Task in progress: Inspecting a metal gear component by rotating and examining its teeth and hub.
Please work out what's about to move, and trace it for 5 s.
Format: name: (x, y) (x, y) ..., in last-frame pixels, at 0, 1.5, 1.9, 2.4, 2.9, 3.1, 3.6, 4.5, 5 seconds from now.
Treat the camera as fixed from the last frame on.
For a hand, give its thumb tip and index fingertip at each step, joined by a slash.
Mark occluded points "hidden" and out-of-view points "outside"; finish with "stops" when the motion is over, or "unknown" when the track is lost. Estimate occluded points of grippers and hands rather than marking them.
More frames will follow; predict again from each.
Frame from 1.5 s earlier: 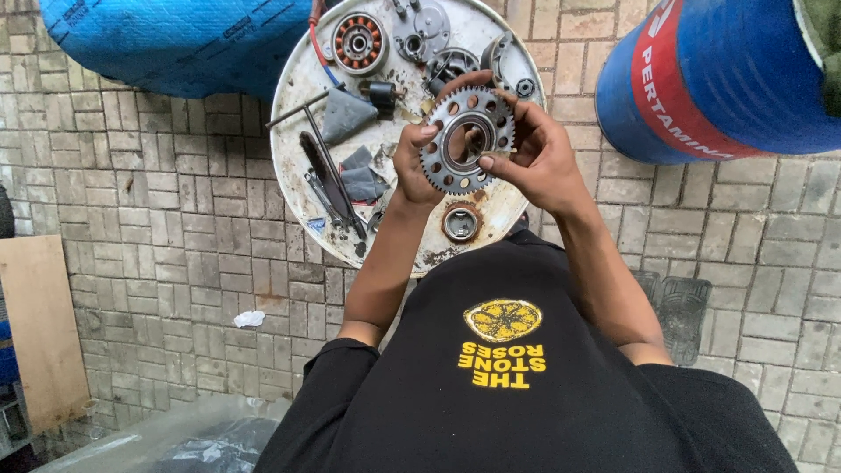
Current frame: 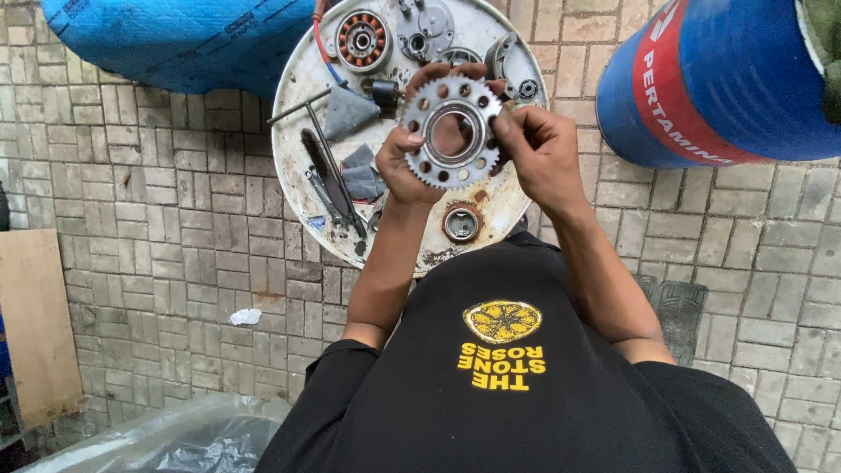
large silver gear with holes: (455, 134) (454, 130) (447, 128) (436, 113) (425, 116) (426, 114) (424, 110) (419, 99) (416, 96)
small folded sandpaper piece: hidden hidden (500, 134) (484, 129) (481, 132) (470, 133) (476, 130) (471, 130) (468, 130)
left hand: (424, 138)/(444, 73) (428, 139)/(446, 69) (399, 113)/(453, 48) (412, 140)/(410, 47) (394, 141)/(408, 45) (388, 130)/(412, 45) (388, 122)/(416, 45) (386, 108)/(408, 35) (378, 104)/(404, 29)
right hand: (496, 120)/(497, 143) (517, 96)/(504, 118) (497, 147)/(501, 127) (483, 129)/(487, 141) (476, 146)/(484, 123) (478, 140)/(476, 126) (486, 131)/(479, 120) (485, 127)/(472, 116) (480, 137)/(474, 126)

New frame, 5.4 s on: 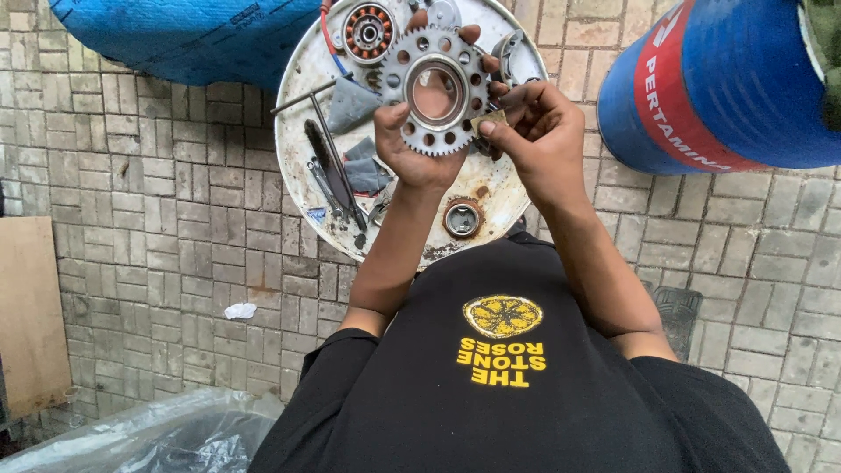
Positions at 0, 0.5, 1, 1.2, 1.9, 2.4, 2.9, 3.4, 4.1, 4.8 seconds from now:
small folded sandpaper piece: (488, 124) (481, 136) (471, 148) (475, 144) (479, 136) (467, 145) (456, 159) (467, 144) stops
left hand: (404, 105)/(425, 23) (405, 118)/(429, 33) (402, 120)/(417, 35) (401, 120)/(415, 36) (409, 121)/(440, 78) (404, 117)/(414, 31) (405, 117)/(416, 25) (409, 119)/(421, 31) (399, 119)/(422, 90) (387, 117)/(428, 54)
right hand: (481, 124)/(504, 107) (485, 119)/(497, 120) (468, 136)/(491, 146) (475, 125)/(493, 132) (479, 119)/(497, 126) (465, 131)/(491, 138) (452, 145)/(487, 146) (466, 128)/(480, 142) (474, 132)/(487, 143) (468, 129)/(478, 136)

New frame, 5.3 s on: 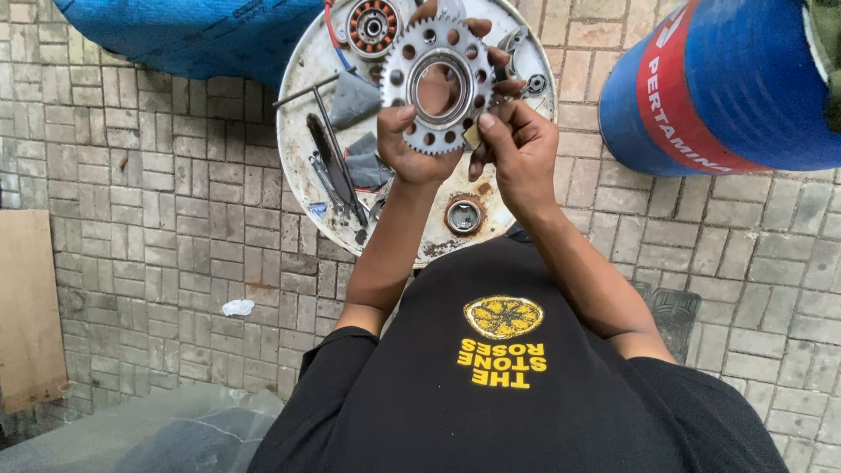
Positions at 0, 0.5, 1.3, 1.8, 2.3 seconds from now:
large silver gear with holes: (438, 87) (429, 91) (428, 79) (434, 91) (460, 114)
small folded sandpaper piece: (473, 135) (465, 141) (475, 129) (486, 135) (509, 123)
left hand: (400, 103)/(460, 12) (394, 111)/(433, 63) (388, 98)/(412, 43) (395, 117)/(412, 79) (382, 77)/(461, 35)
right hand: (484, 116)/(485, 131) (471, 130)/(491, 157) (482, 116)/(491, 132) (492, 131)/(504, 131) (512, 116)/(530, 117)

